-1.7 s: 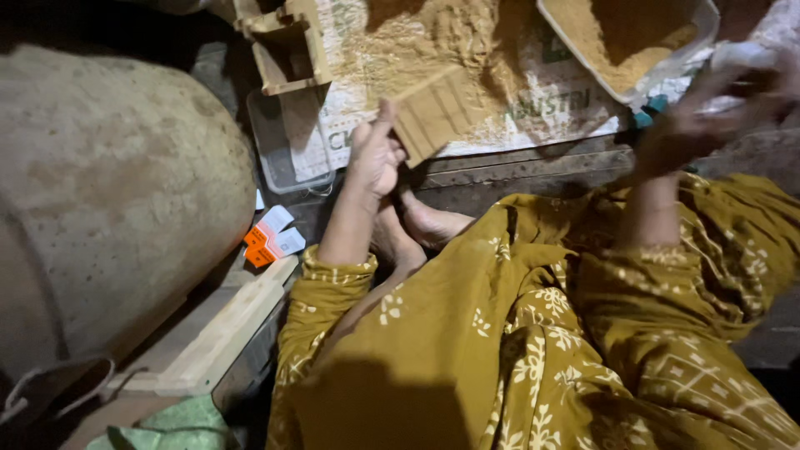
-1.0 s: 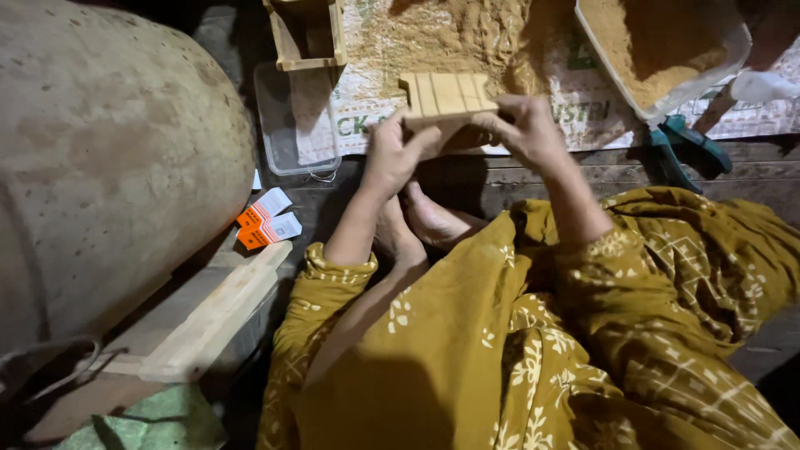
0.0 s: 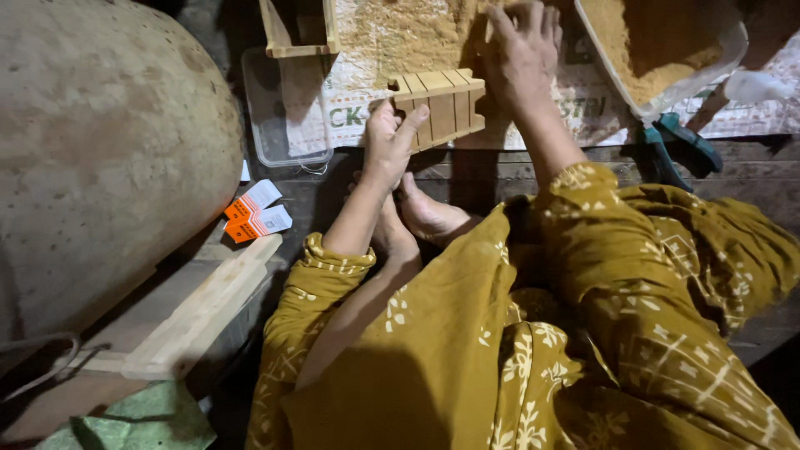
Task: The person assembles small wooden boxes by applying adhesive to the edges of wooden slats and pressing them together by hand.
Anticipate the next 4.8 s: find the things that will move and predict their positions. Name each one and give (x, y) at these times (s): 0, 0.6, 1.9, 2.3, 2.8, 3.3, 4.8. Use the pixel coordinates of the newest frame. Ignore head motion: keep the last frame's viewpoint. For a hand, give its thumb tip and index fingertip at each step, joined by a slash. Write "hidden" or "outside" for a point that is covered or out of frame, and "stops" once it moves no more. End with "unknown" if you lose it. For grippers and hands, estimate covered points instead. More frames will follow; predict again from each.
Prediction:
small slatted wooden box: (300, 25) (300, 25) (300, 25) (300, 25) (300, 25) (290, 69) (291, 44)
left hand: (424, 106)/(415, 102) (438, 101)/(434, 83) (451, 122)/(405, 95) (450, 119)/(419, 99) (381, 55)/(341, 43) (324, 90)/(242, 67) outside
right hand: (479, 30)/(488, 3) (511, 68)/(513, 71) (495, 90)/(508, 82) (481, 102)/(506, 75) (458, 129)/(461, 83) (457, 135)/(456, 93) (469, 132)/(461, 88)

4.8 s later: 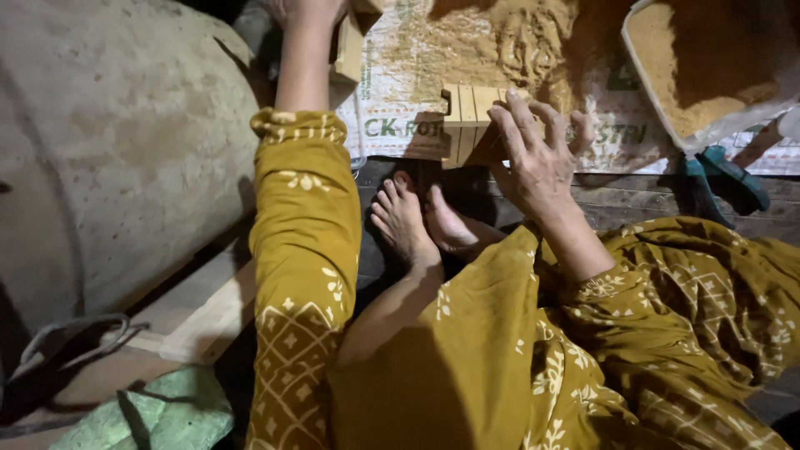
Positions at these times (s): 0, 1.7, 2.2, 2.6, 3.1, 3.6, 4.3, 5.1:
small slatted wooden box: (479, 125) (490, 121) (487, 119) (488, 117) (485, 114) (492, 102) (500, 110) (497, 109)
small slatted wooden box: (360, 6) outside outside outside hidden hidden hidden hidden
right hand: (501, 150)/(497, 108) (508, 142)/(507, 108) (507, 152)/(507, 106) (506, 145)/(508, 99) (511, 135)/(538, 76) (536, 80)/(545, 77) (513, 105)/(526, 83) (488, 126)/(497, 89)

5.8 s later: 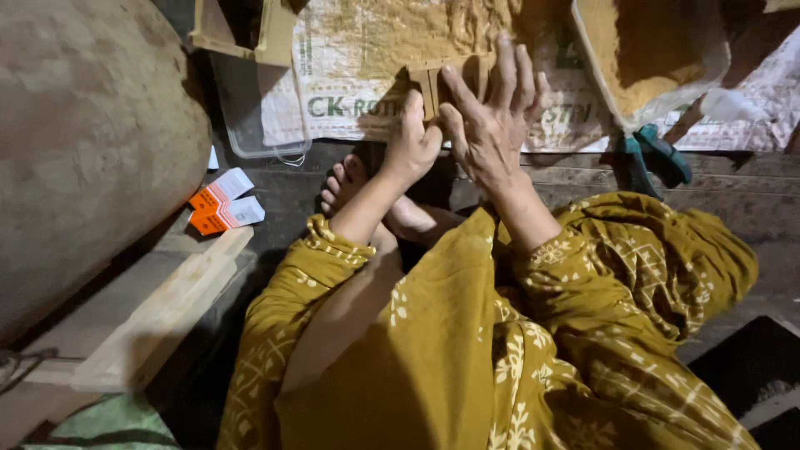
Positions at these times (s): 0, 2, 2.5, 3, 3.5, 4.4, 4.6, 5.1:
small slatted wooden box: (448, 85) (443, 95) (460, 96) (457, 95) (449, 90) (445, 94) (447, 95) (464, 89)
left hand: (429, 125)/(425, 105) (443, 122)/(408, 87) (448, 130)/(421, 103) (447, 132)/(419, 92) (442, 121)/(418, 90) (441, 125)/(419, 90) (436, 130)/(420, 93) (443, 121)/(417, 89)

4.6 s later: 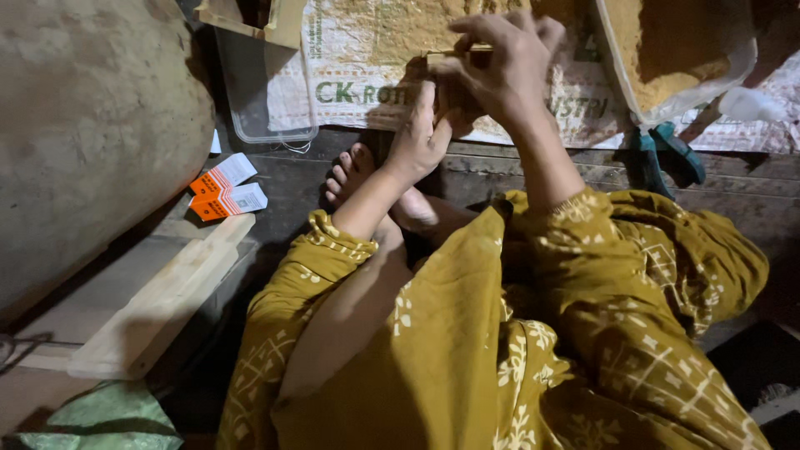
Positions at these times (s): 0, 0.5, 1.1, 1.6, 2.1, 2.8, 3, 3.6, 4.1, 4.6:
small slatted wooden box: (460, 82) (477, 78) (461, 87) (462, 83) (474, 85) (476, 79) (464, 84) (461, 85) (471, 85) (480, 81)
left hand: (446, 119)/(431, 81) (454, 109)/(428, 76) (445, 114)/(430, 73) (450, 116)/(436, 74) (468, 107)/(443, 69) (457, 113)/(432, 77) (451, 115)/(430, 78) (448, 119)/(430, 79) (449, 120)/(430, 82) (461, 115)/(441, 87)
right hand: (443, 58)/(461, 25) (650, 9)/(649, 15) (457, 55)/(465, 57) (447, 51)/(450, 41) (517, 16)/(521, 19) (614, 23)/(609, 26) (478, 56)/(481, 58) (456, 44)/(459, 32) (504, 11)/(509, 1) (640, 37)/(642, 33)

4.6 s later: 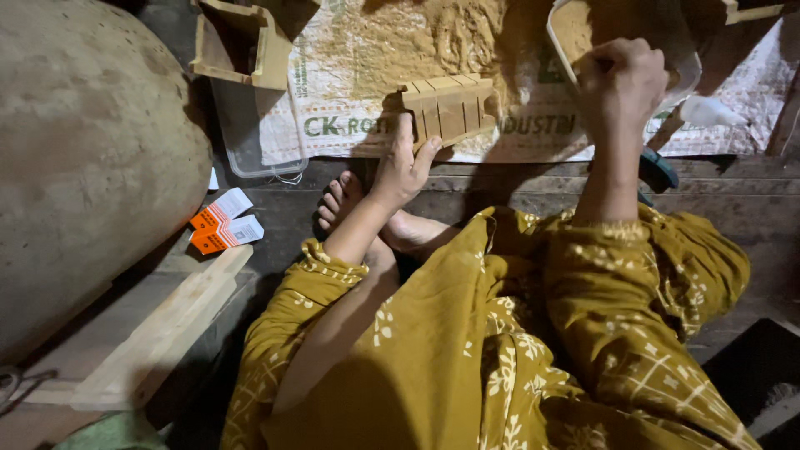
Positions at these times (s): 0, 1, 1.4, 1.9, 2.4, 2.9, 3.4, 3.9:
right hand: (591, 60)/(593, 57) (496, 92)/(505, 82) (490, 102)/(503, 74) (453, 118)/(462, 89) (597, 59)/(588, 63) (473, 85)/(471, 92) (447, 81)/(454, 72) (585, 67)/(580, 49)

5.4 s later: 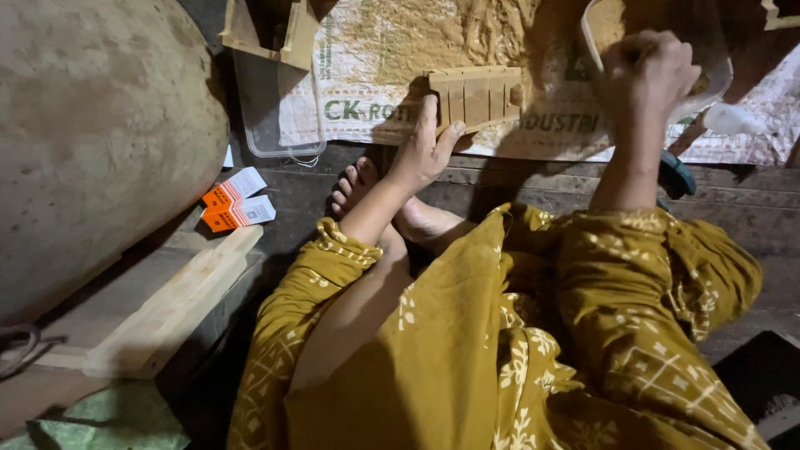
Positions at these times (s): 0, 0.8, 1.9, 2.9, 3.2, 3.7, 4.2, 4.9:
small white glue bottle: (732, 120) (732, 120) (731, 121) (474, 123) (471, 123) (466, 124) (466, 125) (484, 115)
left hand: (457, 128)/(433, 97) (445, 143)/(430, 104) (470, 124)/(459, 114) (478, 154)/(459, 115) (465, 154)/(449, 112) (465, 155)/(454, 111) (466, 151)/(453, 117) (483, 156)/(460, 121)
right hand: (624, 53)/(623, 49) (446, 63)/(450, 57) (729, 108)/(757, 116) (477, 129)/(483, 116) (473, 129)/(479, 119) (463, 130)/(471, 118) (463, 130)/(472, 120) (489, 124)/(494, 114)

